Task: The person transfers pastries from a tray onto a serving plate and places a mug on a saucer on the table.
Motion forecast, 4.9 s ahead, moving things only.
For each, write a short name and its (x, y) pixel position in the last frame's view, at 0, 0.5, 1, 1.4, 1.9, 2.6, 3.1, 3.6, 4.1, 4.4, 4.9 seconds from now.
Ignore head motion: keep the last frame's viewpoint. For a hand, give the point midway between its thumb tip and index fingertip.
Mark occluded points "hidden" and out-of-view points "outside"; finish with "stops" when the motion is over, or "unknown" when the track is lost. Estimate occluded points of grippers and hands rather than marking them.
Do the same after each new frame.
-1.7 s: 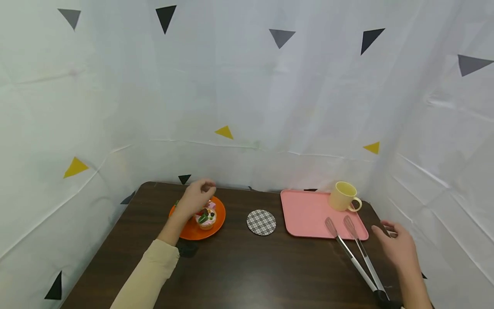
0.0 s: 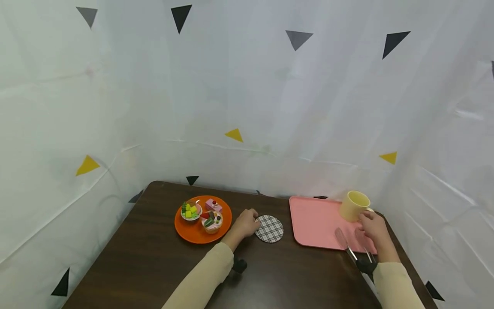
yellow mug: (354, 206) (354, 205) (354, 204) (353, 206) (352, 205) (350, 205) (344, 197) (332, 193) (319, 196) (312, 199) (297, 207)

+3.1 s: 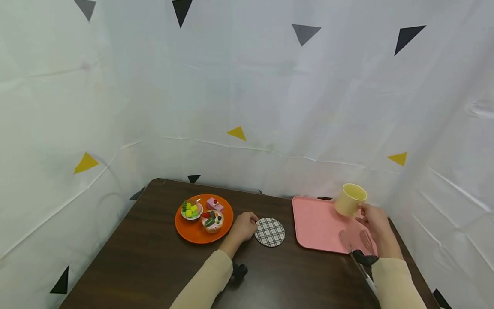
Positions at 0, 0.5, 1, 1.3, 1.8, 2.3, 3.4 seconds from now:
yellow mug: (350, 199) (337, 194) (324, 197) (316, 201) (301, 208) (281, 216) (272, 222)
right hand: (356, 205) (346, 200) (337, 203) (330, 207) (317, 214) (297, 221) (285, 225)

